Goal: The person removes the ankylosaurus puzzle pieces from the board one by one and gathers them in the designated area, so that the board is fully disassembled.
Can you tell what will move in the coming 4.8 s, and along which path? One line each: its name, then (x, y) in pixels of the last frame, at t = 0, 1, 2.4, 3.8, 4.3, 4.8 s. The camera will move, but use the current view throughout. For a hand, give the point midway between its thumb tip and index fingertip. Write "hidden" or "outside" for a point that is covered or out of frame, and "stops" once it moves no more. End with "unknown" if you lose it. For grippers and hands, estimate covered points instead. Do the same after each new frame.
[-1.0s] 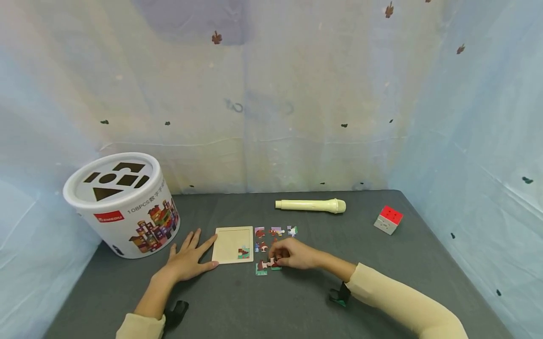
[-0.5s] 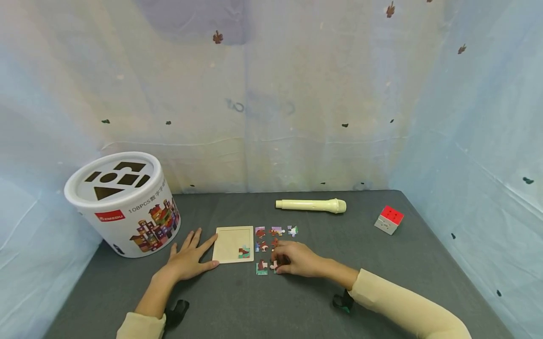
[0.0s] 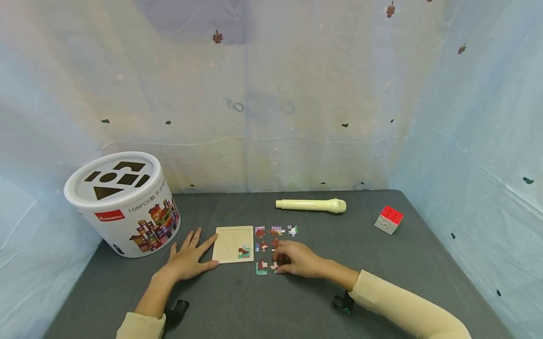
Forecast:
green and red puzzle corner piece: (244, 252) (244, 252) hidden (243, 252) (267, 245) (296, 259)
right hand: (272, 269) (240, 249) (231, 255) (235, 249) (260, 243) (287, 256)

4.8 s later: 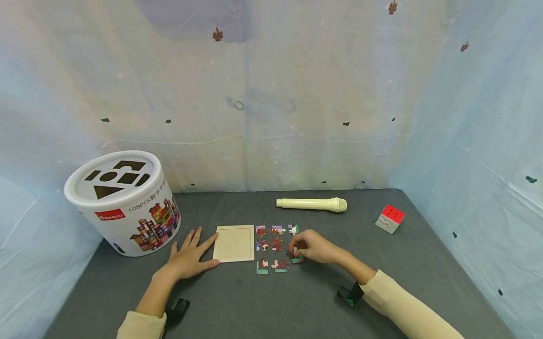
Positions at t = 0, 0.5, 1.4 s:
right hand: (288, 255) (290, 266) unknown

